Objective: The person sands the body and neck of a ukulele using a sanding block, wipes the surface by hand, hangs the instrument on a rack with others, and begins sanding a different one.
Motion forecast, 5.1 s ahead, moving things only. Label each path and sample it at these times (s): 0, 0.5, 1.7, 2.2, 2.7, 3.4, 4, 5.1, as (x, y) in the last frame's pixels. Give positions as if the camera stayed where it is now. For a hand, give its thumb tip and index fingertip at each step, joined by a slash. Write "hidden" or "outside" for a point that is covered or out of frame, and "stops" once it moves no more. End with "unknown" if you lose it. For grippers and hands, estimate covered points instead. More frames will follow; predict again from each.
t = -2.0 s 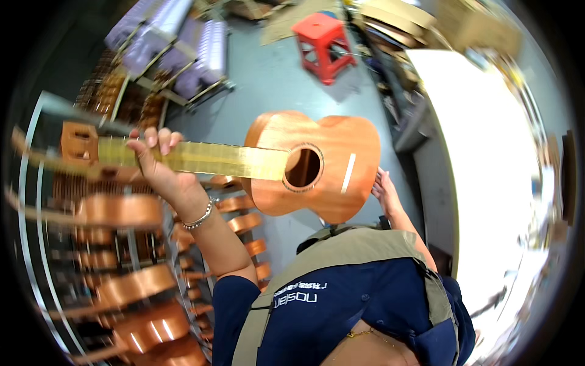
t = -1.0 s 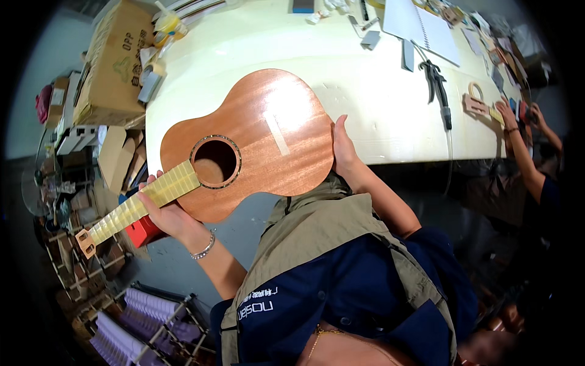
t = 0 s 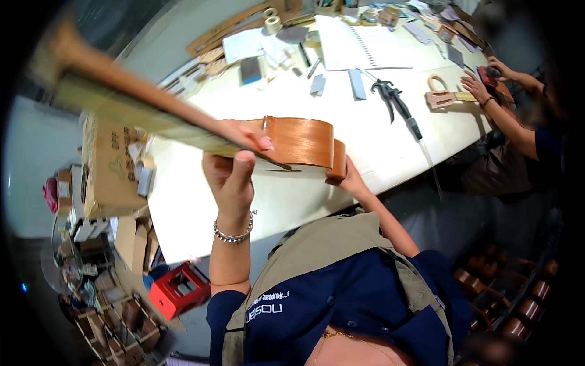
wooden ukulele with taped fretboard: (279, 151) (314, 138) (254, 105) (305, 104) (324, 113) (333, 115) (320, 110) (308, 107)
small folded gray sandpaper: (317, 85) (317, 85) (321, 83) (320, 120) (319, 135) (315, 136) (301, 126) (302, 131)
left hand: (245, 158)/(249, 130) (289, 94)/(309, 94) (232, 97)/(219, 87) (264, 68)/(265, 45) (286, 83)/(282, 55) (284, 68)/(280, 46) (259, 72)/(258, 53) (246, 60)/(249, 46)
right hand: (325, 183)/(335, 149) (328, 183)/(345, 150) (322, 80)/(330, 78) (307, 144)/(313, 111) (312, 156)/(306, 131) (311, 160)/(304, 137) (300, 148)/(296, 125) (297, 155)/(297, 130)

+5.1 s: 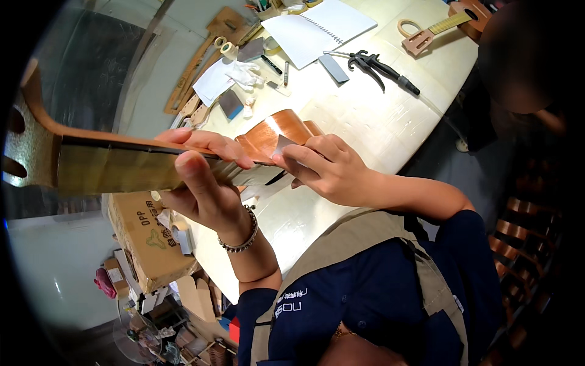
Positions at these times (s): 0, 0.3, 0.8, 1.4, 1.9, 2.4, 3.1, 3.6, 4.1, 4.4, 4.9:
wooden ukulele with taped fretboard: (262, 156) (257, 153) (244, 158) (249, 157) (252, 160) (248, 160) (245, 162) (243, 170) (249, 162) (234, 136) (280, 108)
small folded gray sandpaper: (291, 153) (301, 157) (271, 133) (282, 148) (284, 150) (283, 150) (281, 148) (270, 140) (320, 156) (359, 114) (376, 109)
left hand: (177, 157)/(182, 127) (163, 154)/(173, 128) (174, 150)/(181, 119) (167, 158)/(179, 124) (170, 152)/(177, 122) (169, 163)/(178, 124) (169, 160)/(178, 122) (167, 159)/(176, 125) (185, 140)/(177, 121) (139, 101)/(136, 91) (289, 29)/(291, 38)
right hand: (296, 177)/(284, 156) (313, 179)/(295, 158) (284, 160)/(269, 142) (295, 168)/(282, 154) (304, 170)/(286, 160) (295, 167)/(278, 153) (297, 170)/(281, 154) (287, 162)/(267, 147) (337, 170)/(314, 157) (372, 135)/(364, 112) (378, 134)/(374, 111)

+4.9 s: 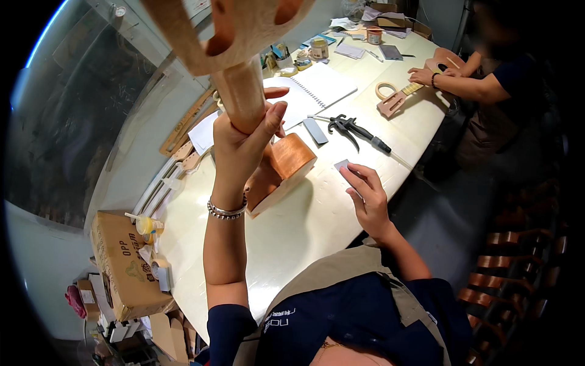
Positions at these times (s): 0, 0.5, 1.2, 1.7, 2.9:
wooden ukulele with taped fretboard: (270, 165) (240, 183) (234, 233) (243, 229) (238, 229)
small folded gray sandpaper: (344, 168) (332, 170) (268, 161) stops
long gray sanding block: (315, 132) (315, 132) (298, 125) (259, 191) (225, 185)
left hand: (282, 107)/(282, 112) (179, 169)/(187, 144) (161, 233)/(164, 233) (150, 205)/(162, 206) (158, 243)/(168, 244)
right hand: (348, 189)/(344, 170) (337, 179)/(334, 169) (310, 142)/(306, 129) (289, 222)/(271, 207) (240, 229)/(225, 198)

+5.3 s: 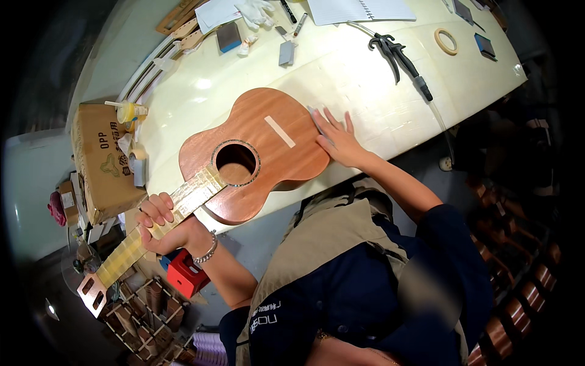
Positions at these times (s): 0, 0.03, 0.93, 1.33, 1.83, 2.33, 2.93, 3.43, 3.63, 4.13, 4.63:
wooden ukulele with taped fretboard: (236, 163) (238, 160) (236, 164) (233, 155) (229, 137) (229, 140) (233, 144) (273, 145) (277, 174) (256, 127) (237, 123)
long gray sanding block: (315, 119) (289, 116) (269, 167) (280, 174) (212, 186) (271, 160) (301, 137) (331, 74) (285, 60) (292, 81) (313, 84)
left hand: (139, 224)/(149, 221) (139, 223)/(148, 219) (136, 218)/(147, 214) (126, 194)/(139, 191) (122, 170)/(138, 167) (125, 202)/(140, 194) (132, 211)/(142, 206) (118, 153)/(200, 99) (160, 148)/(252, 92) (113, 180)/(182, 128) (108, 219)/(149, 177)
right hand: (305, 148)/(298, 122) (298, 145)/(290, 119) (269, 210)/(257, 160) (307, 195)/(281, 181) (254, 175)/(221, 188) (296, 186)/(268, 163) (305, 166)/(298, 137) (341, 131)/(333, 85) (305, 112)/(290, 71) (285, 135)/(285, 57) (304, 133)/(313, 82)

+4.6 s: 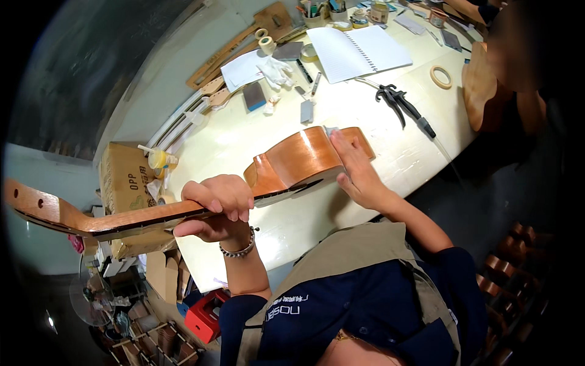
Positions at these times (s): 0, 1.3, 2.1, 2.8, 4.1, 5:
wooden ukulele with taped fretboard: (288, 169) (247, 205) (272, 195) (256, 207) (266, 200) (267, 186)
long gray sanding block: (335, 139) (258, 153) (238, 175) (290, 142) (287, 133) (291, 131)
left hand: (172, 238)/(215, 207) (204, 231)/(210, 223) (219, 223)/(219, 215) (217, 223)/(219, 214) (215, 222)/(218, 212) (208, 206)/(192, 204)
right hand: (330, 180)/(334, 137) (258, 213)/(253, 166) (245, 229)/(231, 195) (296, 194)/(287, 162) (290, 171)/(283, 156) (293, 169)/(287, 151)

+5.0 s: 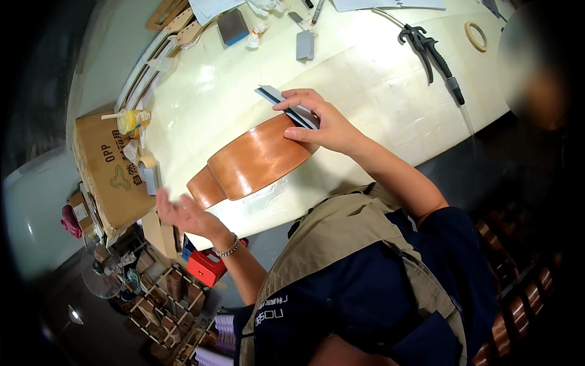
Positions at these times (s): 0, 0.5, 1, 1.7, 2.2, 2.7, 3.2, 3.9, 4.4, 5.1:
wooden ukulele with taped fretboard: (254, 163) (269, 148) (270, 145) (277, 142) (274, 145) (267, 145) stops
long gray sanding block: (287, 106) (297, 96) (297, 95) (345, 65) (340, 65) stops
thin metal scraper blade: (299, 20) (299, 20) (299, 20) (299, 20) (300, 69) (301, 151) (297, 153) (296, 155) (293, 154) (290, 152)
left hand: (183, 193)/(166, 190) (278, 160)/(269, 148) (276, 159)/(271, 151) (277, 160)/(274, 151) (281, 146)/(258, 122) (303, 163)/(259, 119) (294, 155)/(259, 122) (293, 155)/(261, 121) unknown
right hand: (288, 137)/(279, 110) (285, 138)/(278, 113) (285, 139)/(278, 114) (317, 53)/(324, 47) (296, 15)/(304, 11) (307, 161)/(302, 144) (307, 160)/(299, 148) (306, 159)/(299, 147) (303, 158)/(298, 146) (298, 153)/(295, 142)

